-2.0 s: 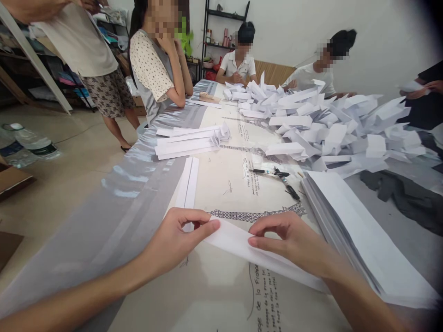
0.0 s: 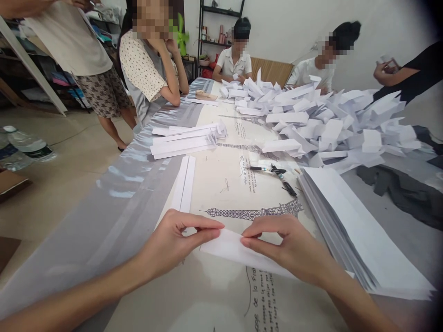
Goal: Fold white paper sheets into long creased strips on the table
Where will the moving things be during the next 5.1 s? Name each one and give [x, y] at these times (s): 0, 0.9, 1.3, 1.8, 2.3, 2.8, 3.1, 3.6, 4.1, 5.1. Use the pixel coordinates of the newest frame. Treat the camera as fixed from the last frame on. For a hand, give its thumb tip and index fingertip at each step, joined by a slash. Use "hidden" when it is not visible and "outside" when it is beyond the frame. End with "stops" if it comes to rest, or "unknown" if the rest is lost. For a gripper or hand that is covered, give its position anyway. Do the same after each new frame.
white paper sheet folded into a long strip: [258, 253] [260, 257] [262, 254] [260, 255] [259, 255] [258, 250] [259, 252] [263, 258] [269, 254] [275, 254]
left hand: [219, 234]/[225, 229] [215, 261]/[206, 275] [220, 251]/[207, 269] [221, 230]/[219, 243] [220, 231]/[216, 245] [216, 225]/[217, 235] [218, 229]/[216, 241] [216, 261]/[210, 276] [220, 252]/[214, 258] [209, 256]/[211, 259]
right hand: [243, 240]/[242, 248] [244, 243]/[243, 252] [245, 238]/[244, 246] [244, 240]/[242, 246] [244, 240]/[243, 246] [222, 229]/[225, 244] [220, 230]/[223, 246] [222, 240]/[226, 254] [234, 232]/[238, 245] [238, 228]/[248, 245]

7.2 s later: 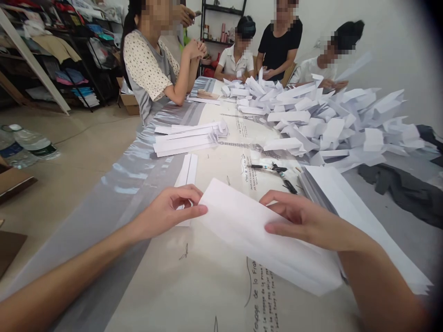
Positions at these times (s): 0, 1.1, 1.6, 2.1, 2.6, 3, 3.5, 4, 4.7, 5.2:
white paper sheet folded into a long strip: [262, 234] [249, 240] [249, 234] [249, 234] [249, 234] [248, 234] [248, 234] [247, 234] [242, 237] [240, 236]
left hand: [209, 208]/[193, 218] [200, 233]/[217, 215] [201, 242]/[213, 216] [201, 241]/[212, 216] [201, 242]/[212, 218] [201, 242]/[212, 219] [201, 241]/[212, 217] [200, 236]/[213, 216] [201, 231]/[215, 213] [199, 227]/[216, 214]
right hand: [267, 225]/[263, 221] [247, 229]/[218, 214] [247, 230]/[218, 214] [246, 232]/[218, 216] [245, 233]/[215, 216] [245, 237]/[216, 219] [242, 239]/[216, 220] [242, 239]/[214, 219] [258, 237]/[229, 221] [260, 239]/[234, 226]

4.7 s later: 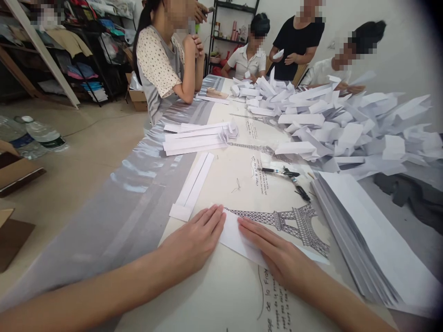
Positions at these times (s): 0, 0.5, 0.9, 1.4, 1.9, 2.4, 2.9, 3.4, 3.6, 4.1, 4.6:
left hand: [210, 235]/[225, 216] [209, 231]/[226, 218] [216, 226]/[226, 217] [215, 229]/[235, 218] [209, 226]/[234, 219] [211, 224]/[234, 219] [221, 224]/[229, 222] [210, 225]/[232, 222] [211, 225]/[231, 221] [221, 226]/[234, 218] [219, 257]/[231, 215]
right hand: [270, 245]/[240, 226] [272, 247]/[246, 232] [275, 250]/[247, 234] [277, 255]/[252, 235] [297, 280]/[281, 249] [319, 283]/[295, 264] [281, 242]/[264, 237] [281, 246]/[262, 238] [282, 246]/[263, 238] [275, 245]/[253, 237] [254, 249]/[255, 248]

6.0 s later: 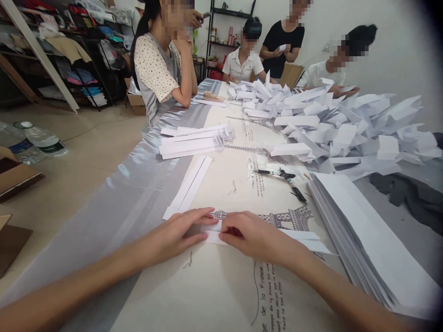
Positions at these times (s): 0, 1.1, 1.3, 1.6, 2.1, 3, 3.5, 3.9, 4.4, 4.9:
left hand: [205, 235]/[214, 209] [206, 236]/[217, 221] [206, 235]/[218, 221] [205, 236]/[217, 222] [196, 238]/[224, 233] [197, 244]/[226, 244] [211, 271]/[223, 242] [219, 278]/[223, 242] [218, 276]/[221, 253] [215, 276]/[218, 259]
right hand: [225, 234]/[239, 245] [226, 233]/[242, 235] [227, 233]/[242, 232] [225, 233]/[242, 235] [226, 229]/[248, 232] [244, 230]/[261, 241] stops

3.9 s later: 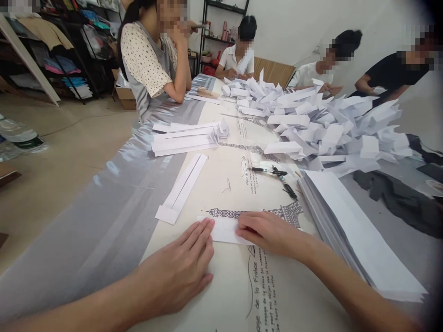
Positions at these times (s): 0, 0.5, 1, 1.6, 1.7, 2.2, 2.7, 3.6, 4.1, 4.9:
left hand: [214, 275]/[218, 239] [214, 273]/[216, 251] [210, 273]/[213, 256] [212, 262]/[225, 244] [214, 261]/[226, 242] [210, 264]/[224, 245] [217, 268]/[225, 245] [231, 277]/[235, 242] [207, 285]/[206, 242] [239, 235]/[241, 235]
right hand: [238, 229]/[255, 237] [238, 229]/[256, 236] [239, 229]/[255, 238] [239, 231]/[249, 239] [243, 231]/[242, 237] [275, 260]/[250, 246] [292, 273]/[273, 247] [292, 271]/[284, 241] [296, 272]/[289, 241] [297, 272]/[288, 242]

